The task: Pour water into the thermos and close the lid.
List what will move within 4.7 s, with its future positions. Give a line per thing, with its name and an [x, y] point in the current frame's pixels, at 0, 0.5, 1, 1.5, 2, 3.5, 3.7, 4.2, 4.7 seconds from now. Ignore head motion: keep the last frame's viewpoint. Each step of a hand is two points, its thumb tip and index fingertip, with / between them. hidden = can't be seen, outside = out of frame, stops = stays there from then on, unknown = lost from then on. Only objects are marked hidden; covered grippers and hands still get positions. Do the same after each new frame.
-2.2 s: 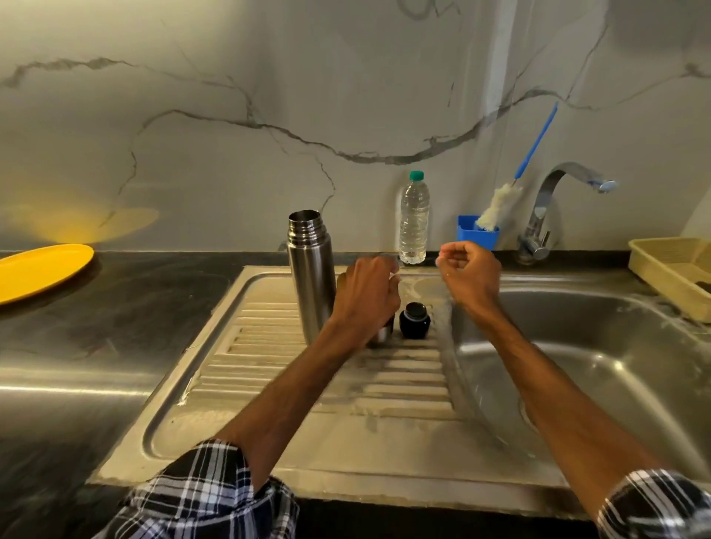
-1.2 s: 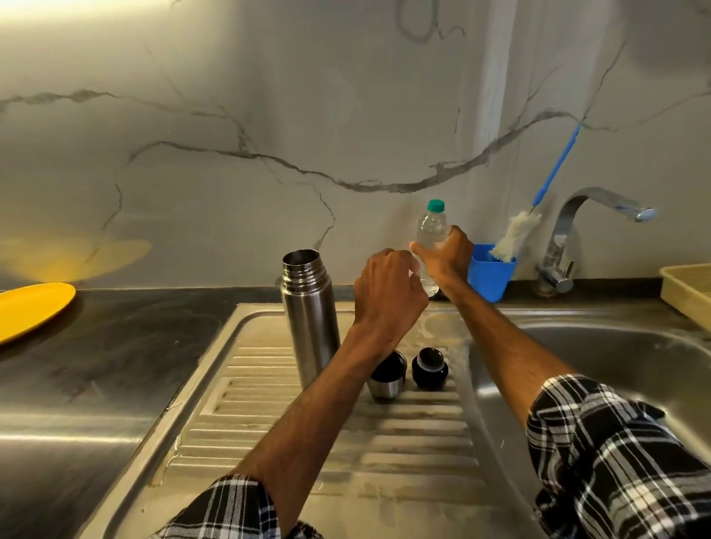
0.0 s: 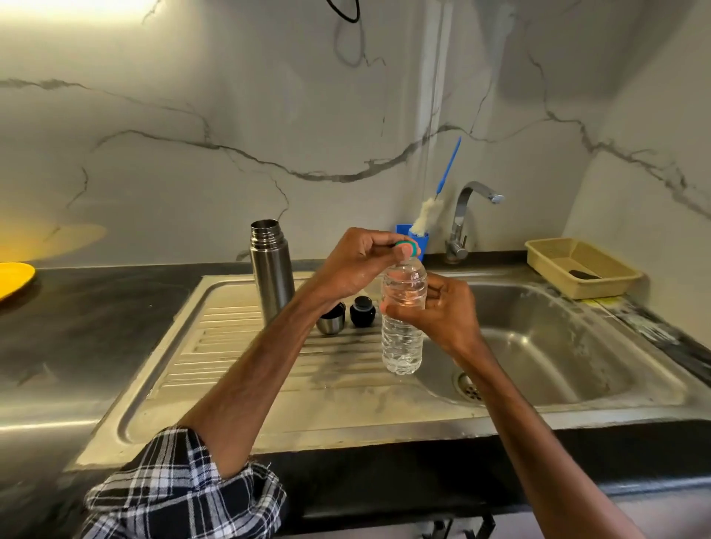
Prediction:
clear plastic water bottle: [403, 313] [404, 316] [401, 328] [395, 329] [394, 327] [376, 256] [382, 247] [392, 233] [391, 232]
green bottle cap: [407, 247] [401, 254] [348, 281] [333, 366] stops
steel thermos body: [272, 273] [272, 273] [272, 273] [272, 273] [272, 273] [309, 294] [311, 294] stops
left hand: [408, 250]/[413, 246] [418, 244]/[394, 246] [374, 281]/[342, 275] [357, 371]/[337, 354] [287, 288]/[260, 281] [333, 292]/[314, 242] [337, 291]/[322, 240] [340, 286]/[332, 249] [338, 287]/[331, 248]
right hand: [386, 309]/[397, 287] [384, 307]/[400, 285] [381, 316]/[397, 304] [377, 316]/[394, 305] [379, 315]/[398, 304] [365, 273]/[371, 234] [375, 272]/[377, 223] [385, 255]/[377, 214] [385, 253]/[378, 210]

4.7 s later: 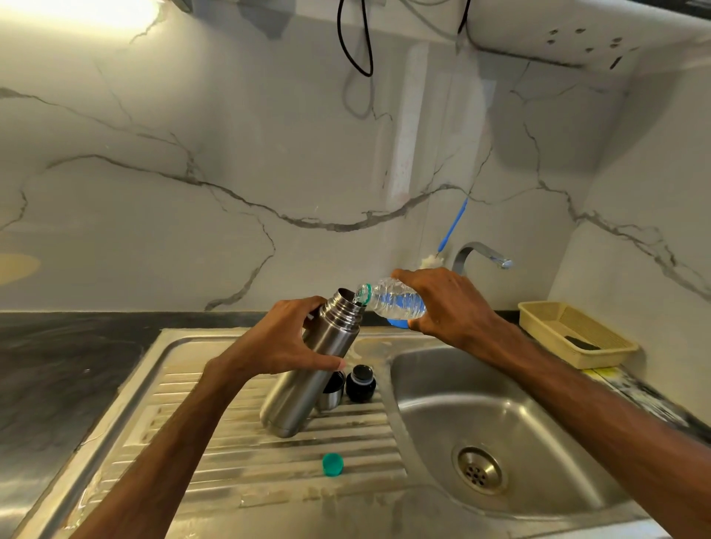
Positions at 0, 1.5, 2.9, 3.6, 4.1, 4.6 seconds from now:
clear plastic water bottle: [422, 304] [430, 293] [437, 282] [438, 277] stops
right hand: [400, 321]/[391, 271] [407, 307]/[395, 260] [415, 297]/[403, 247] [420, 291]/[404, 243] stops

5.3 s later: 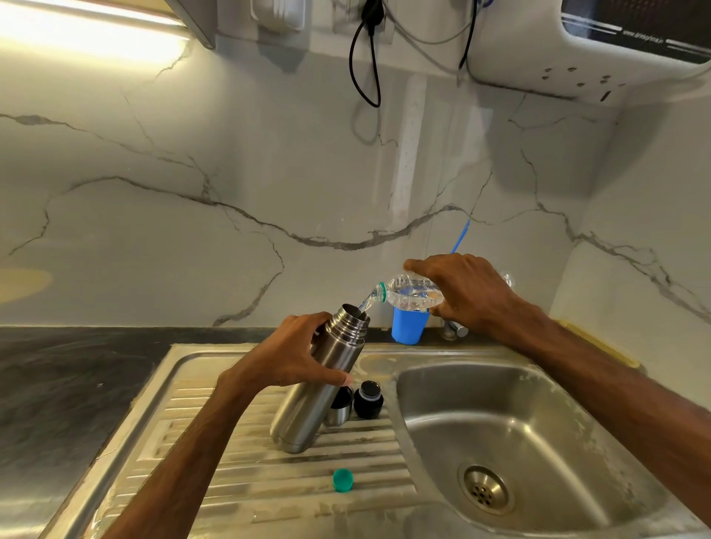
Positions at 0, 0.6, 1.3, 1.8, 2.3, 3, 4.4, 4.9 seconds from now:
clear plastic water bottle: [441, 291] [441, 286] [442, 282] [439, 277] [438, 272] [421, 258] [365, 213] [399, 285]
steel thermos body: [320, 379] [320, 379] [319, 379] [318, 378] [317, 378] [317, 378] [309, 376] [299, 375]
left hand: [352, 375]/[340, 328] [351, 374]/[340, 326] [351, 374]/[339, 327] [350, 372]/[337, 326] [349, 372]/[339, 325] [348, 372]/[337, 327] [335, 369]/[322, 327] [319, 369]/[313, 326]
right hand: [422, 306]/[407, 257] [423, 302]/[408, 253] [426, 295]/[406, 249] [424, 293]/[403, 246] [421, 288]/[397, 243] [409, 265]/[375, 234] [351, 238]/[314, 229] [386, 309]/[367, 260]

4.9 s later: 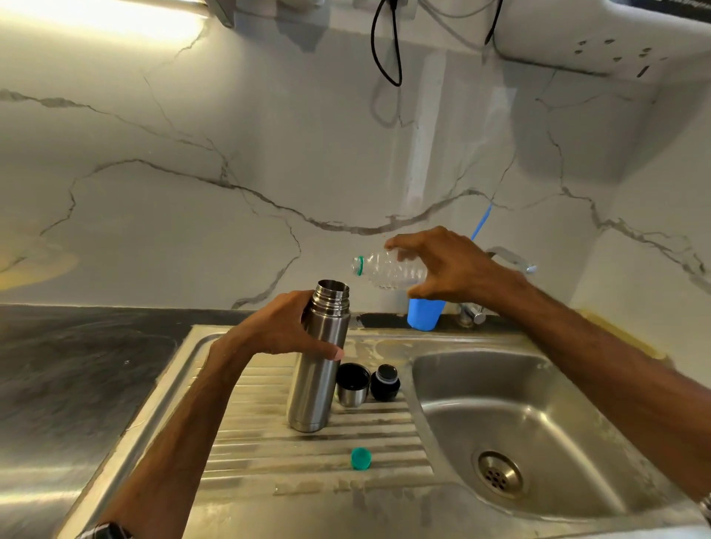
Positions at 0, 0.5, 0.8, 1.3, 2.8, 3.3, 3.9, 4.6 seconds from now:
clear plastic water bottle: [420, 269] [455, 376] [476, 403] [483, 421] [501, 405] [508, 406] [513, 403] [476, 352]
green bottle cap: [360, 458] [360, 458] [360, 458] [360, 458] [462, 340] [475, 339] [475, 338] [442, 294]
left hand: [338, 351]/[332, 309] [330, 364]/[321, 326] [331, 363]/[318, 327] [342, 429]/[329, 421] [457, 342]/[443, 324] [463, 341]/[464, 325] [468, 343]/[465, 330] [435, 297]/[429, 278]
right hand: [406, 293]/[387, 243] [408, 375]/[421, 339] [427, 394]/[436, 361] [417, 407]/[436, 364] [435, 395]/[454, 362] [444, 396]/[454, 368] [449, 402]/[454, 371] [442, 368]/[439, 343]

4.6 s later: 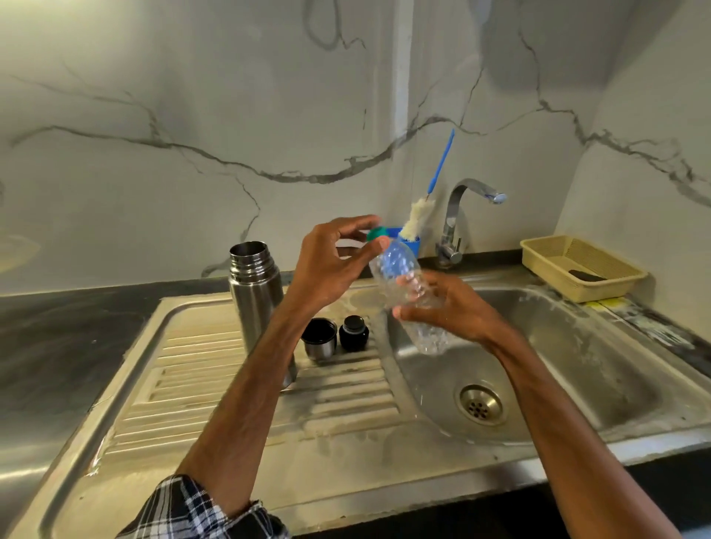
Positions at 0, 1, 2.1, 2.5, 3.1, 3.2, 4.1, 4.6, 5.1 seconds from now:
clear plastic water bottle: [408, 293] [346, 225] [335, 239] stops
green bottle cap: [377, 235] [349, 193] stops
steel thermos body: [260, 311] [260, 311] [260, 311] [265, 320] [345, 342] [350, 344] [349, 347] [346, 347] [339, 346]
black thermos stopper: [353, 333] [353, 333] [353, 334] [374, 301] [388, 252] [389, 259] [382, 279] [380, 274] [369, 279]
left hand: [382, 240]/[377, 220] [355, 255]/[360, 248] [272, 311]/[207, 285] [297, 316]/[257, 292] [379, 350]/[350, 302] [382, 351]/[353, 302] [385, 351]/[352, 302] [381, 348]/[346, 300] [373, 349]/[341, 301]
right hand: [398, 313]/[397, 288] [350, 245]/[362, 235] [348, 352]/[355, 321] [368, 316]/[374, 290] [396, 269]/[382, 221] [394, 275]/[373, 227] [358, 298]/[360, 268] [347, 293]/[357, 276] [350, 297]/[351, 269]

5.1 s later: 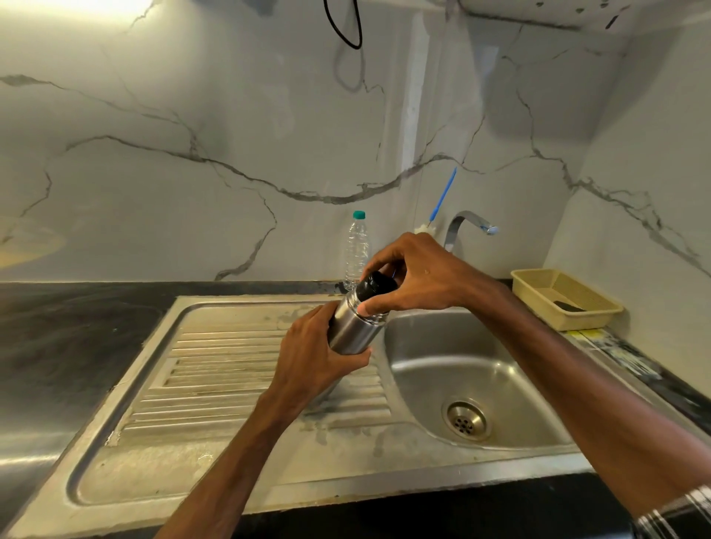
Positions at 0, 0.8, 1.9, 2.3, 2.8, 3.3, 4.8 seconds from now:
steel thermos body: [344, 346] [336, 339] [310, 335] [314, 337] [325, 345] stops
black thermos stopper: [375, 288] [357, 280] [318, 272] [328, 275] hidden hidden hidden
steel thermos cup lid: hidden hidden [338, 337] [382, 290] [350, 285] [348, 297] [346, 296]
left hand: [374, 350]/[348, 307] [363, 345]/[332, 306] [334, 334]/[302, 301] [339, 339]/[305, 302] [351, 352]/[325, 311] stops
right hand: [359, 301]/[361, 278] [342, 290]/[349, 269] [312, 358]/[322, 341] [377, 312]/[379, 274] [355, 304]/[339, 256] [342, 325]/[329, 283] [339, 316]/[329, 276]

